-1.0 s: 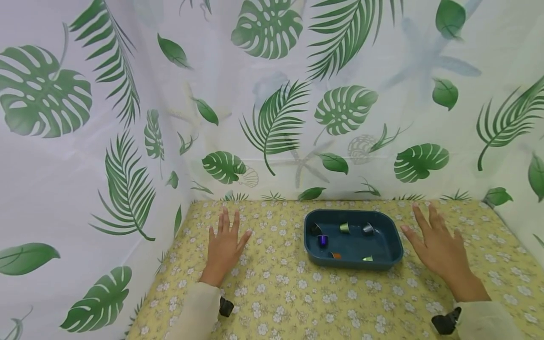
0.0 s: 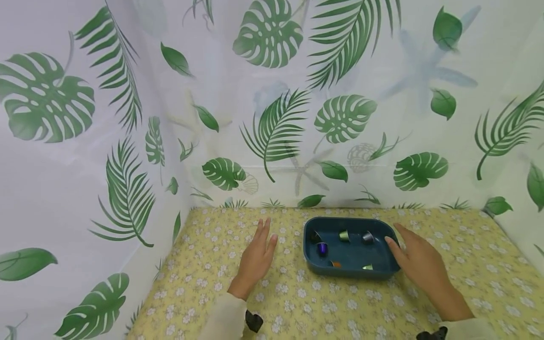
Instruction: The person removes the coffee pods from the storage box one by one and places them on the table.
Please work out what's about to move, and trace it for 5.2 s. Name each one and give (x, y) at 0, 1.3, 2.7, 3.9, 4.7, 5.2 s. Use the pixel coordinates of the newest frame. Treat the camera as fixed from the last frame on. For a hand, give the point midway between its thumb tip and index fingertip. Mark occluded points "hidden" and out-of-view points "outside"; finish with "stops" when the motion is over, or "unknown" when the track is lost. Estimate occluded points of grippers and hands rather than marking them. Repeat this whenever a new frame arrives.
left hand: (282, 221) (310, 221) (316, 226) unknown
right hand: (387, 225) (370, 234) (370, 230) (365, 237) stops

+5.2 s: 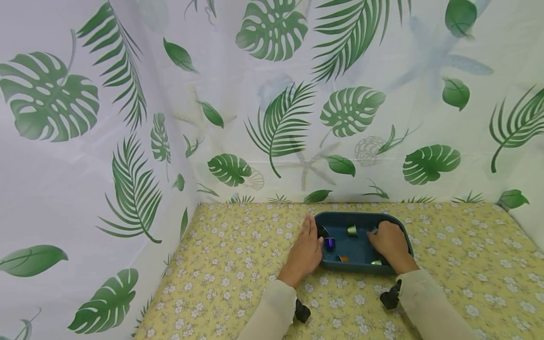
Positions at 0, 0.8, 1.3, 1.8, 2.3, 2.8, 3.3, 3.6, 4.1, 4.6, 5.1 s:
silver-gray coffee pod: (375, 231) (370, 233) (369, 232) (373, 230) (376, 233) (380, 237) (383, 243) (383, 248) (385, 258) (385, 265) (388, 277)
right hand: (372, 233) (368, 232) (367, 230) (370, 227) (373, 230) (376, 233) (379, 239) (379, 243) (380, 251) (380, 259) (382, 270)

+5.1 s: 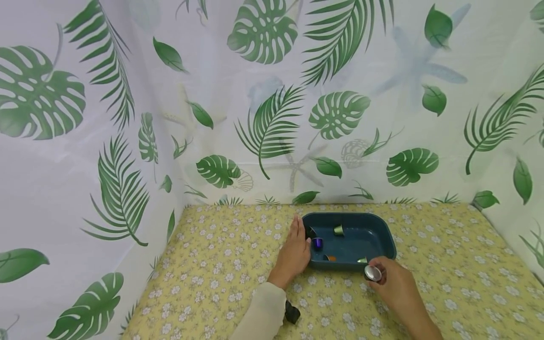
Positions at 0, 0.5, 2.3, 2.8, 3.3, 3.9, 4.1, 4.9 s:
silver-gray coffee pod: (373, 274) (369, 281) (364, 291) stops
right hand: (368, 267) (363, 275) (360, 284) (359, 285) (361, 282) (366, 268) (363, 255) (354, 231)

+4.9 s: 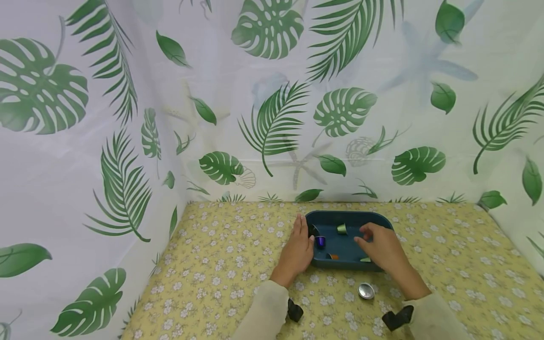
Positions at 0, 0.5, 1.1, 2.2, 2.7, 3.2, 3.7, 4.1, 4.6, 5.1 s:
right hand: (358, 230) (356, 229) (354, 226) (348, 224) stops

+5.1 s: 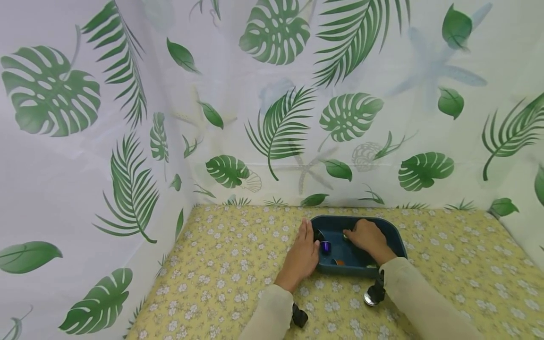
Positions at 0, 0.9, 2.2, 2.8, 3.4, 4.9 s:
light green coffee pod: (346, 235) (347, 237) (345, 237) (348, 237) (354, 240) (370, 264)
right hand: (352, 231) (349, 232) (347, 231) (349, 231) (354, 232) (366, 254)

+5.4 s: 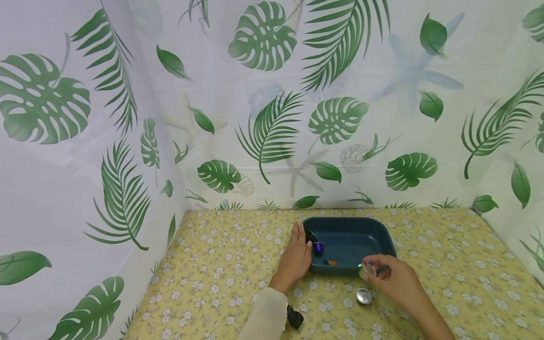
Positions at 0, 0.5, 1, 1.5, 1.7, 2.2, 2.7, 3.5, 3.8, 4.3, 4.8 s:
light green coffee pod: (367, 271) (373, 276) (380, 281) (387, 286) (389, 288) (386, 295) stops
right hand: (362, 261) (368, 267) (374, 272) (381, 276) (383, 280) (380, 285) (379, 285) (385, 285) (386, 281) (369, 260) (355, 247)

